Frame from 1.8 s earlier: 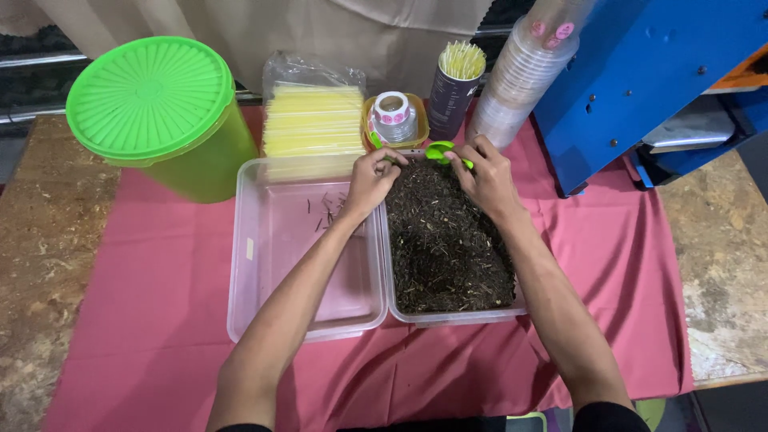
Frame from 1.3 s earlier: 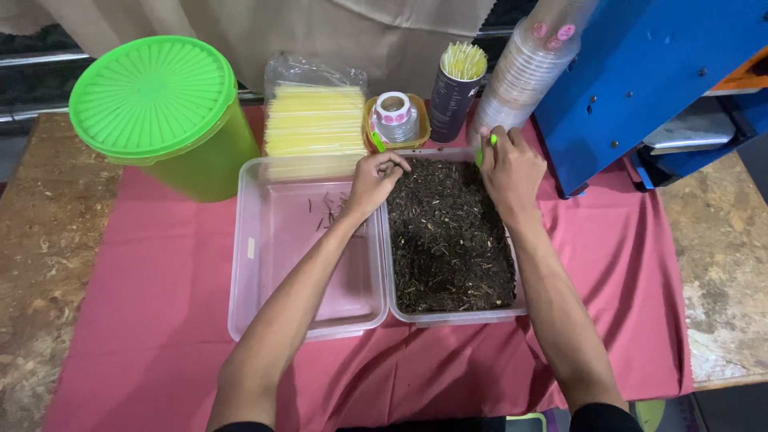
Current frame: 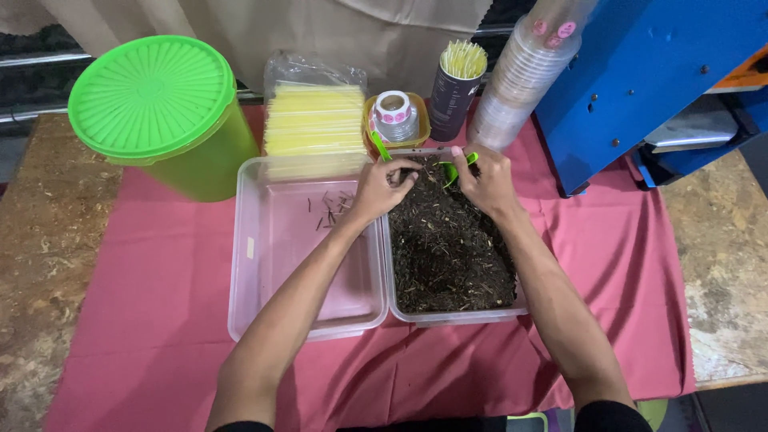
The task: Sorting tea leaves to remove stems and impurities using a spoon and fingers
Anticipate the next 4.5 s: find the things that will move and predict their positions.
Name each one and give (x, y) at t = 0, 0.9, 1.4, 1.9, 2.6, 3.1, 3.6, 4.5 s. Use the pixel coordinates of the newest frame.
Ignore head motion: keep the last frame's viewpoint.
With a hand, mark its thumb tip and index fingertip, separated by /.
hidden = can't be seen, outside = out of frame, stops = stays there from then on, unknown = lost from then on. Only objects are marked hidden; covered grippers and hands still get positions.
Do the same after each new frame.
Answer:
right hand: (450, 149)/(457, 165) (447, 153)/(453, 168) (448, 153)/(455, 169) (448, 154)/(454, 170) (457, 149)/(459, 163) (459, 148)/(462, 160) (469, 144)/(467, 163) (467, 141)/(461, 160)

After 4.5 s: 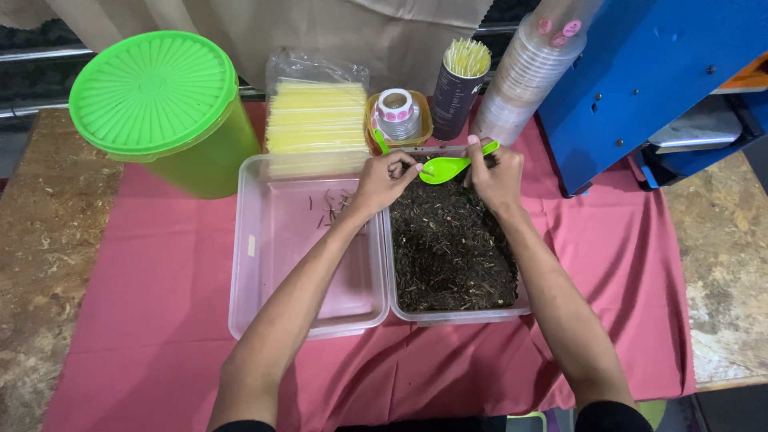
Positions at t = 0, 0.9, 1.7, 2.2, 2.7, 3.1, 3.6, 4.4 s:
green plastic spoon: (457, 164) (463, 160) (464, 160) (491, 161) (463, 167) (471, 170) (465, 164) (439, 154)
thin pale tea stem: (424, 170) (427, 171) (426, 169) (427, 171) (427, 171) (426, 172) (417, 160) (400, 151)
left hand: (417, 169)/(417, 166) (418, 173)/(422, 164) (418, 170)/(421, 164) (416, 171)/(421, 165) (416, 172)/(420, 167) (415, 172)/(420, 167) (410, 160)/(415, 152) (388, 146)/(394, 147)
right hand: (470, 139)/(463, 159) (478, 135)/(467, 152) (481, 135)/(470, 151) (496, 127)/(505, 150) (459, 169)/(465, 171) (461, 146)/(468, 165) (456, 149)/(464, 161) (444, 156)/(440, 153)

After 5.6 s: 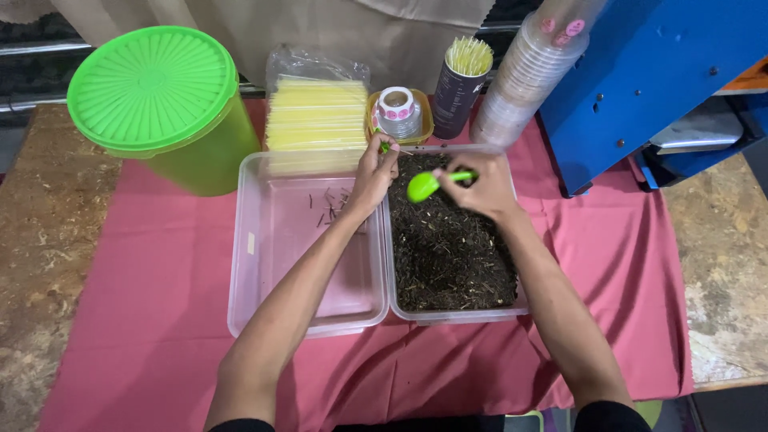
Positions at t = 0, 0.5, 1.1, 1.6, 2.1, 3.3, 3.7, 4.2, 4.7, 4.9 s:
green plastic spoon: (437, 181) (455, 179) (441, 175) (453, 172) (449, 177) (483, 160) (473, 157) (476, 153) (489, 166) (481, 169)
left hand: (394, 146)/(397, 147) (399, 150)/(401, 149) (410, 156)/(411, 151) (406, 157)/(409, 153) (368, 175)/(372, 174) (381, 177)/(371, 192) (384, 178)/(371, 196) (390, 162)/(386, 181) (396, 174)/(384, 185) (397, 174)/(385, 187)
right hand: (438, 174)/(444, 176) (452, 175)/(466, 170) (454, 173)/(450, 164) (458, 155)/(460, 157) (457, 161)/(459, 163) (493, 142)/(499, 139) (483, 141)/(489, 138) (486, 138)/(497, 136) (496, 138)/(506, 139) (477, 152)/(486, 147)

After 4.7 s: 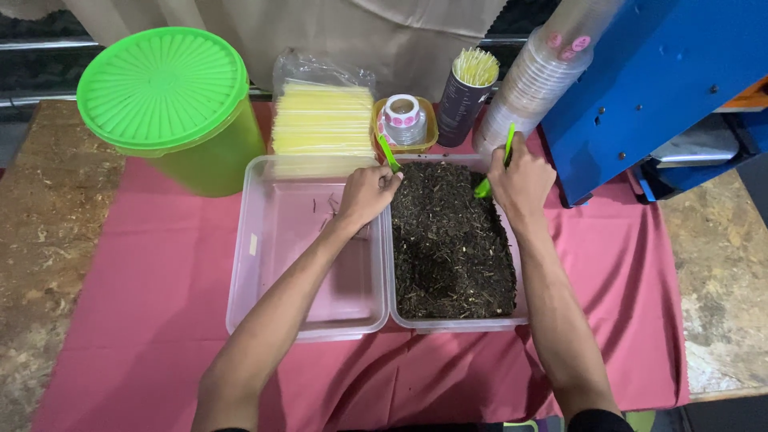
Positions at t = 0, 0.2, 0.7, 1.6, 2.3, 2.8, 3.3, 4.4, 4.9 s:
green plastic spoon: (493, 175) (484, 178) (463, 170) (442, 178) (469, 202) (455, 200) (468, 171) (469, 175) (445, 190)
left hand: (402, 180)/(389, 191) (402, 181)/(390, 193) (402, 179)/(391, 191) (386, 165)/(388, 176) (400, 175)/(394, 186) (417, 225)/(421, 210) (411, 179)/(421, 172) (408, 185)/(418, 176) (408, 187)/(419, 180)
right hand: (501, 148)/(511, 149) (481, 161)/(490, 157) (471, 159)/(470, 160) (448, 172)/(446, 171) (452, 188)/(463, 190) (444, 186)/(453, 206) (470, 152)/(466, 173) (484, 149)/(482, 164) (452, 170)/(454, 189)

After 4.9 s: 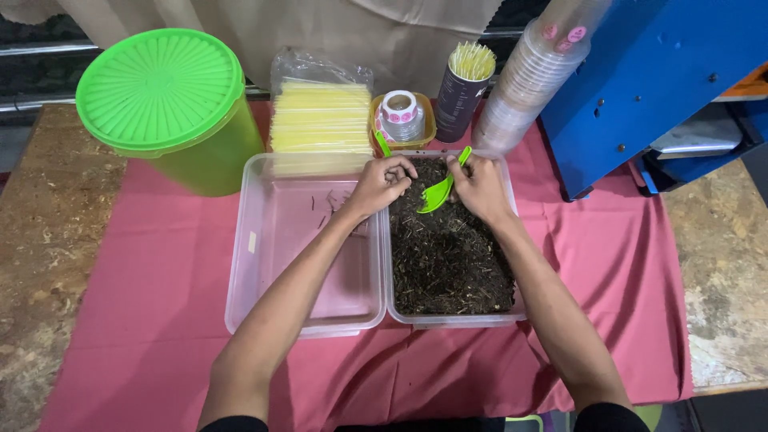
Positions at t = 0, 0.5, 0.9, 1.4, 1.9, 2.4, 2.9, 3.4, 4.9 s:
green plastic spoon: (444, 185) (458, 164) (451, 162) (464, 179) (444, 187) (457, 169) stops
left hand: (407, 182)/(418, 175) (412, 188)/(419, 174) (415, 188)/(420, 176) (412, 188)/(419, 181) (411, 189)/(420, 187) (410, 185)/(419, 169) (419, 191)/(429, 177) stops
right hand: (451, 164)/(453, 184) (472, 146)/(471, 159) (460, 151)/(461, 162) (472, 150)/(476, 168) (447, 163)/(450, 181) (467, 147)/(458, 166) (474, 141)/(464, 157) (475, 141)/(465, 157) (463, 150)/(462, 164)

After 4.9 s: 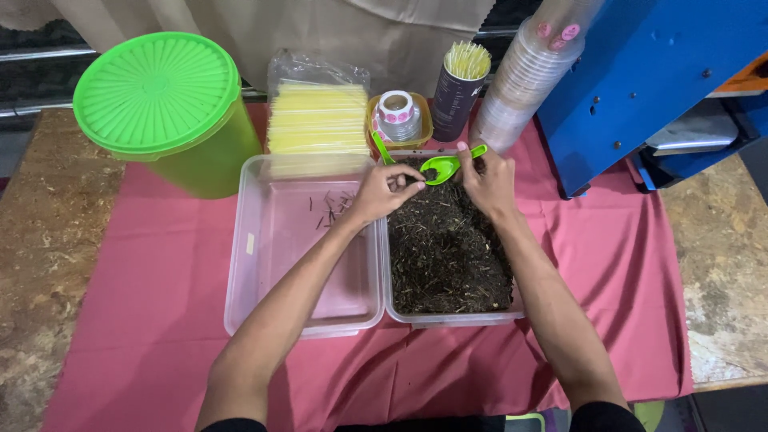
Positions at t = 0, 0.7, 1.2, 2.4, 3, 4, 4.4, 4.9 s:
green plastic spoon: (452, 163) (484, 167) (457, 167) (455, 170) (437, 157) (454, 163) stops
left hand: (419, 188)/(424, 179) (405, 183)/(407, 178) (410, 180)/(412, 171) (404, 167)/(404, 167) (397, 162)/(403, 165) (401, 166)/(404, 169) stops
right hand: (460, 148)/(459, 162) (484, 151)/(490, 146) (458, 151)/(471, 171) (455, 160)/(461, 167) (441, 163)/(438, 157) (470, 145)/(468, 159) (460, 148)/(463, 159) (456, 152)/(459, 159)

